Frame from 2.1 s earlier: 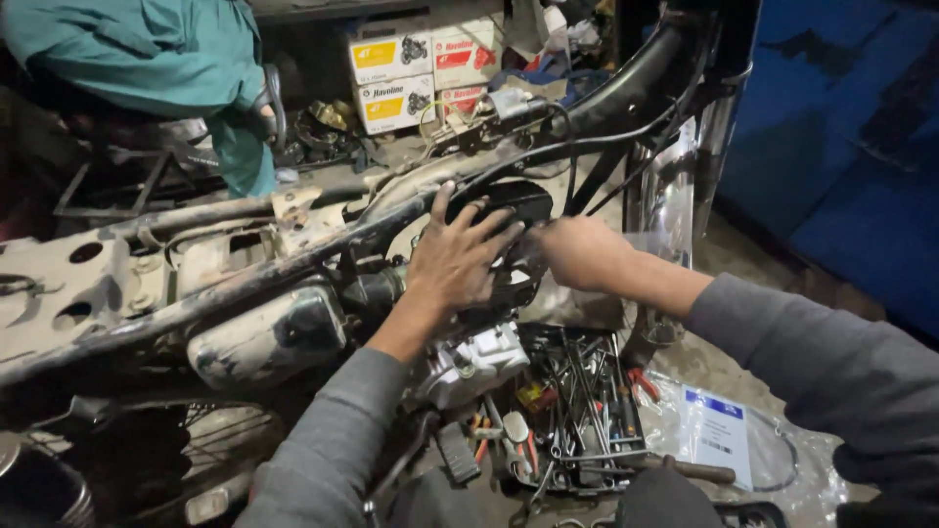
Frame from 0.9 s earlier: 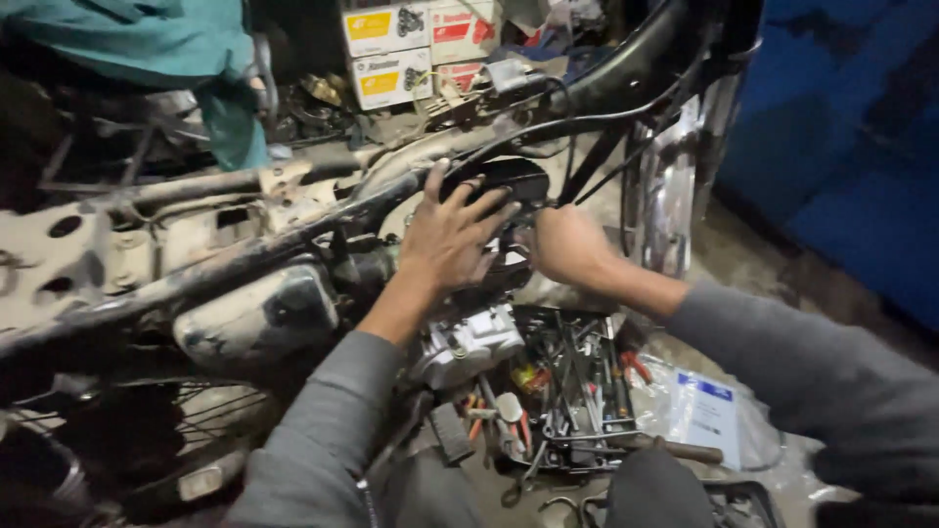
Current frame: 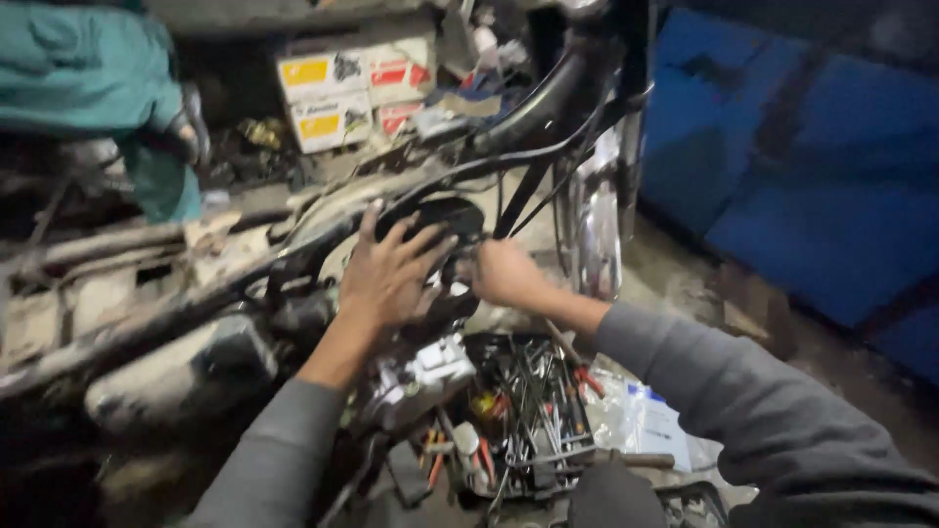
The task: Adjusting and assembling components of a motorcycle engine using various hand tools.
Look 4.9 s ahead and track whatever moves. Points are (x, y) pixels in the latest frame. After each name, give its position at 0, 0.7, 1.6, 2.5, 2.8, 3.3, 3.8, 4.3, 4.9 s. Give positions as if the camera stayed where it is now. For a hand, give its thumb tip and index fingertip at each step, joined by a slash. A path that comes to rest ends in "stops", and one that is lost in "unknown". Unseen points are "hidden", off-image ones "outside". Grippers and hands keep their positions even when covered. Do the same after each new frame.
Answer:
silver L-shaped socket wrench: (528, 301) (519, 266) (506, 294) (517, 244) (521, 246) (523, 247) (525, 228) (517, 225) (511, 267)
left hand: (433, 289)/(451, 245) (434, 284)/(447, 241) (428, 285)/(448, 243) (417, 286)/(441, 244) (416, 279)/(444, 244) (414, 278)/(442, 243) (417, 280)/(445, 239) (429, 292)/(445, 245) (422, 288)/(452, 239)
right hand: (475, 271)/(482, 277) (486, 282)/(484, 273) (465, 277)/(474, 277) (478, 269)/(473, 261) (483, 263)/(480, 248) (478, 261)/(475, 255) (478, 264)/(465, 262) (477, 267)/(462, 262) (471, 277)/(474, 273)

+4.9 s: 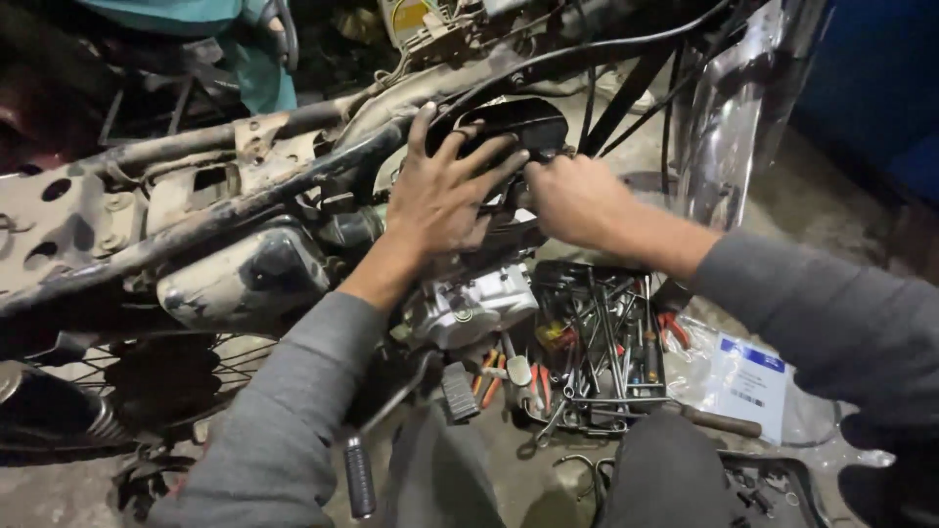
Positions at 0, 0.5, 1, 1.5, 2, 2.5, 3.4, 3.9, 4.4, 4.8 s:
silver L-shaped socket wrench: (594, 198) (605, 253) (617, 255) (605, 255) (602, 246) (613, 257) (624, 203) (618, 198) (608, 149) (602, 152)
left hand: (482, 215)/(522, 159) (488, 211)/(520, 159) (491, 217)/(525, 157) (493, 220)/(523, 169) (490, 221)/(523, 163) (491, 216)/(524, 161) (486, 221)/(521, 165) (511, 218)/(522, 161) (496, 226)/(522, 161) (482, 216)/(520, 166)
right hand: (543, 206)/(548, 202) (527, 192)/(545, 204) (539, 196)/(552, 202) (543, 196)/(559, 209) (527, 209)/(544, 215) (536, 192)/(551, 200) (541, 207)/(546, 198) (531, 210)/(551, 200) (546, 201)/(546, 197) (573, 211)/(536, 192)

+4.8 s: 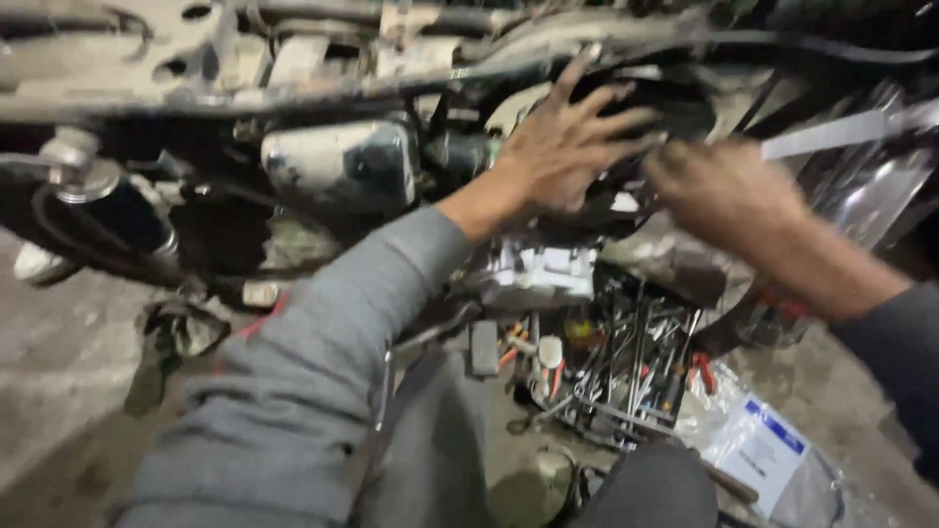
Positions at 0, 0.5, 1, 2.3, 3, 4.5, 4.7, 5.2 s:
silver L-shaped socket wrench: (763, 150) (786, 182) (752, 188) (793, 144) (783, 151) (774, 128) (715, 254) (776, 163)
left hand: (599, 175)/(664, 136) (604, 179)/(667, 130) (613, 178)/(669, 129) (607, 174)/(672, 121) (593, 159)/(662, 126) (597, 178)/(663, 131) (625, 194)/(676, 126) (609, 183)/(676, 129)
right hand: (698, 203)/(666, 170) (688, 178)/(680, 171) (659, 163)/(680, 171) (683, 170)/(678, 159) (668, 173)/(669, 162) (670, 181)/(664, 176) (657, 164)/(670, 199) (645, 184)/(674, 177)

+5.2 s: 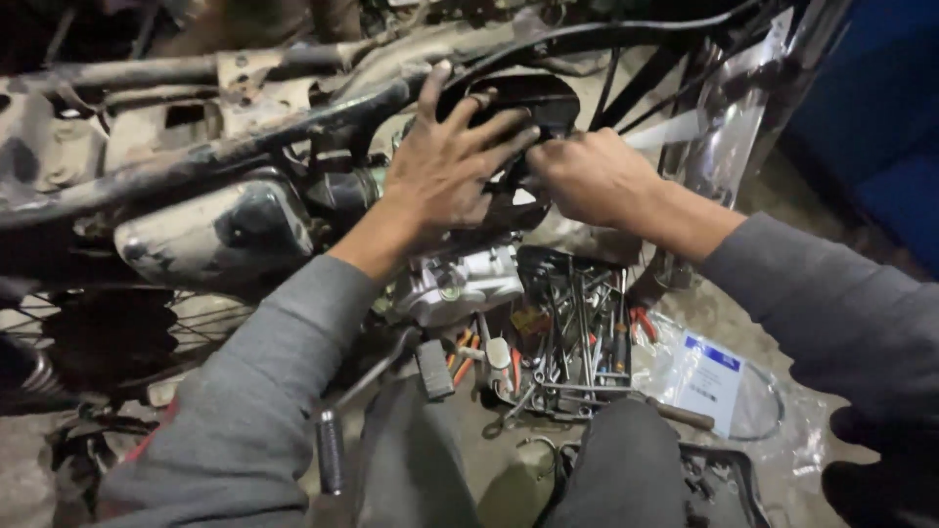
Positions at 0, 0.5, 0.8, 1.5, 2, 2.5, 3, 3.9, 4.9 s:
silver L-shaped socket wrench: (631, 142) (629, 114) (613, 244) (607, 233) (635, 133) (604, 193) (589, 264) (610, 158) (634, 136)
left hand: (494, 191)/(539, 129) (491, 182)/(538, 127) (508, 193)/(542, 127) (512, 196)/(544, 127) (503, 182)/(540, 120) (510, 204)/(543, 123) (510, 202)/(540, 125) (494, 200)/(533, 133) (470, 185)/(523, 129)
right hand: (527, 185)/(551, 172) (564, 161)/(550, 156) (529, 168)/(556, 199) (531, 176)/(555, 194) (537, 184)/(555, 164) (615, 217)/(632, 228) (538, 169)/(552, 175) (656, 167)/(659, 146) (543, 173)/(538, 161)

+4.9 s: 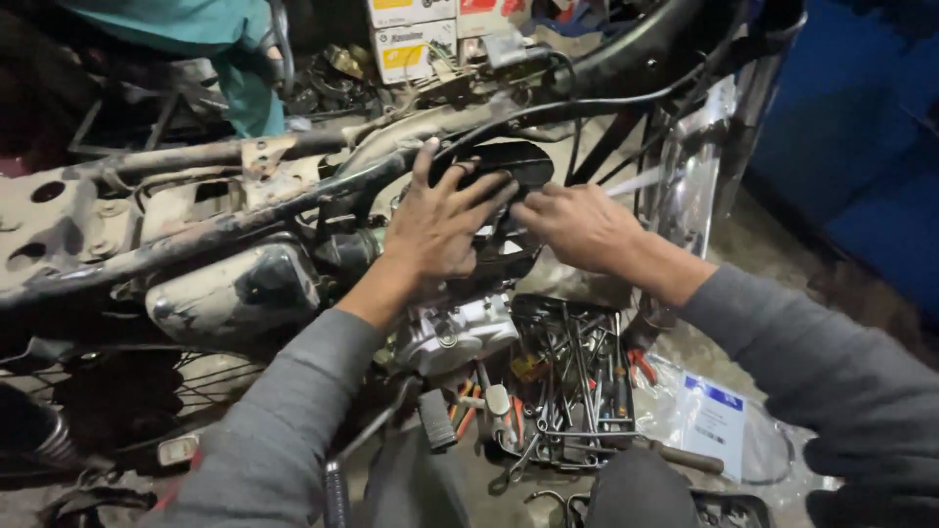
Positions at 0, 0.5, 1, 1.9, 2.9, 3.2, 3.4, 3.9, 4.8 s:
silver L-shaped socket wrench: (609, 191) (585, 211) (569, 255) (579, 233) (583, 218) (594, 194) (589, 213) (552, 262) (578, 239)
left hand: (468, 239)/(511, 190) (490, 253)/(513, 193) (485, 249)/(511, 194) (487, 254)/(502, 194) (477, 245)/(501, 189) (472, 251)/(498, 195) (485, 253)/(503, 195) (487, 254)/(503, 198) (493, 251)/(514, 192)
right hand: (533, 226)/(527, 216) (619, 229)/(621, 211) (515, 231)/(526, 222) (584, 273)/(585, 242) (531, 233)/(530, 219) (539, 223)/(534, 203) (627, 235)/(618, 217) (502, 242)/(527, 223) (597, 268)/(597, 254)

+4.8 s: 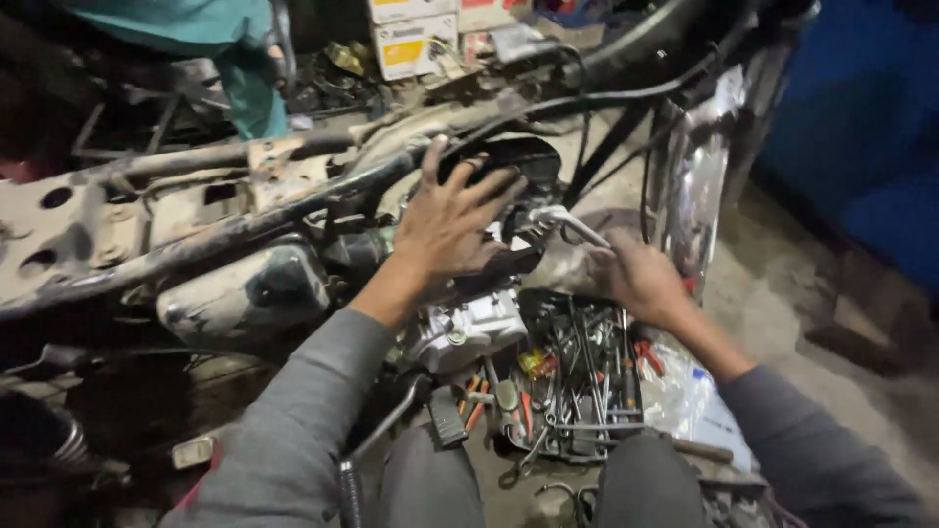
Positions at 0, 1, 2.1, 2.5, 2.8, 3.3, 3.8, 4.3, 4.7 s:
silver L-shaped socket wrench: (587, 233) (586, 234) (579, 255) (606, 165) (582, 210) (597, 218) (602, 229) (598, 233) (599, 236)
right hand: (606, 263)/(606, 248) (547, 226)/(542, 216) (521, 242)/(534, 227) (558, 223)/(539, 210) (579, 239)/(590, 212) (628, 230)/(638, 231) (627, 237)/(626, 238) (633, 248)/(628, 260) (625, 252)/(632, 271)

